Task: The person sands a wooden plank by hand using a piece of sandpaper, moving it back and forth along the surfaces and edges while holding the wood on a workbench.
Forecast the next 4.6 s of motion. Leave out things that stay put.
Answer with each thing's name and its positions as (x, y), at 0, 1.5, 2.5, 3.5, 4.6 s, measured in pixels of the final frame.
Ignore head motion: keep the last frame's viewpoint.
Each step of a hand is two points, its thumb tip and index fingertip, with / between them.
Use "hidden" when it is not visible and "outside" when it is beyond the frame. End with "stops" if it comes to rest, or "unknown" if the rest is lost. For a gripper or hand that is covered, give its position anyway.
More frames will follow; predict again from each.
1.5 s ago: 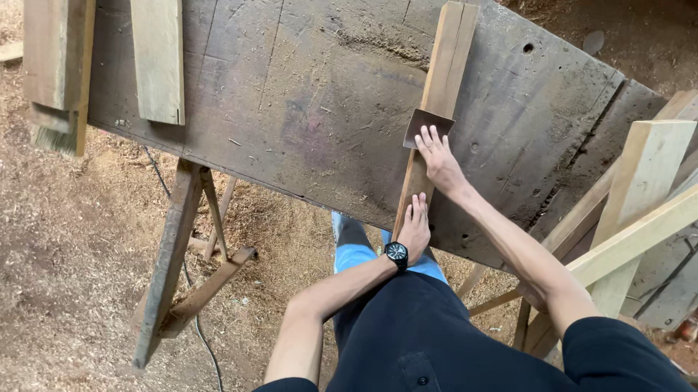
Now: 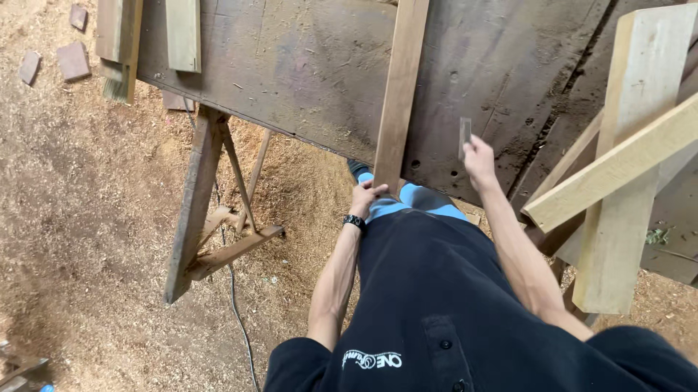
narrow brown wooden plank: (401, 78) (407, 82) (404, 61) stops
dark square piece of sandpaper: (465, 138) (389, 135) (398, 73) (397, 55) (418, 36)
left hand: (388, 184)/(381, 177) (376, 138)/(379, 117) (392, 106)/(393, 88) (388, 122)/(395, 92) (390, 124)/(398, 93)
right hand: (464, 143)/(459, 132) (380, 153)/(381, 131) (399, 91)/(388, 80) (404, 65)/(388, 63) (408, 51)/(405, 38)

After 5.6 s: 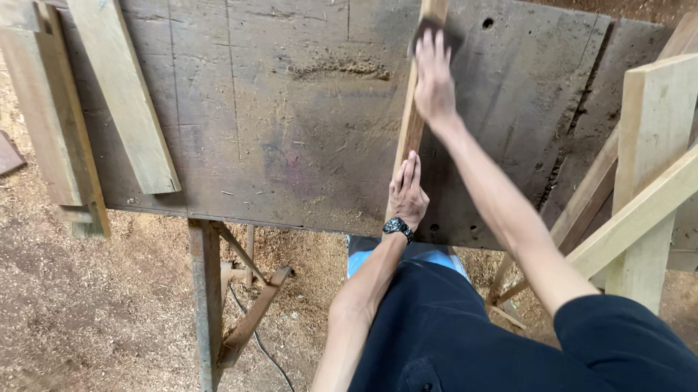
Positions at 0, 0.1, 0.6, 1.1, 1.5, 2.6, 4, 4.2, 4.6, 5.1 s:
narrow brown wooden plank: (414, 112) (416, 114) (417, 117) (417, 122) (419, 117) (416, 117) (414, 152) (417, 166) (418, 174) (417, 163)
dark square piece of sandpaper: (436, 40) (431, 78) (435, 81) (441, 45) (461, 3) outside (435, 116) (430, 164) (446, 198) (446, 69)
left hand: (416, 185)/(417, 157) (417, 186)/(418, 157) (416, 184)/(412, 157) (414, 186)/(410, 158) (413, 185)/(410, 157) (412, 184)/(408, 156) (420, 192)/(415, 167) (427, 204)/(419, 179) (417, 210)/(413, 185) (412, 201)/(401, 179)
right hand: (425, 65)/(421, 42) (420, 91)/(414, 71) (421, 92)/(419, 72) (429, 70)/(425, 44) (445, 15)/outside (441, 11)/outside (424, 136)/(420, 117) (422, 179)/(421, 163) (433, 210)/(437, 194) (421, 95)/(425, 72)

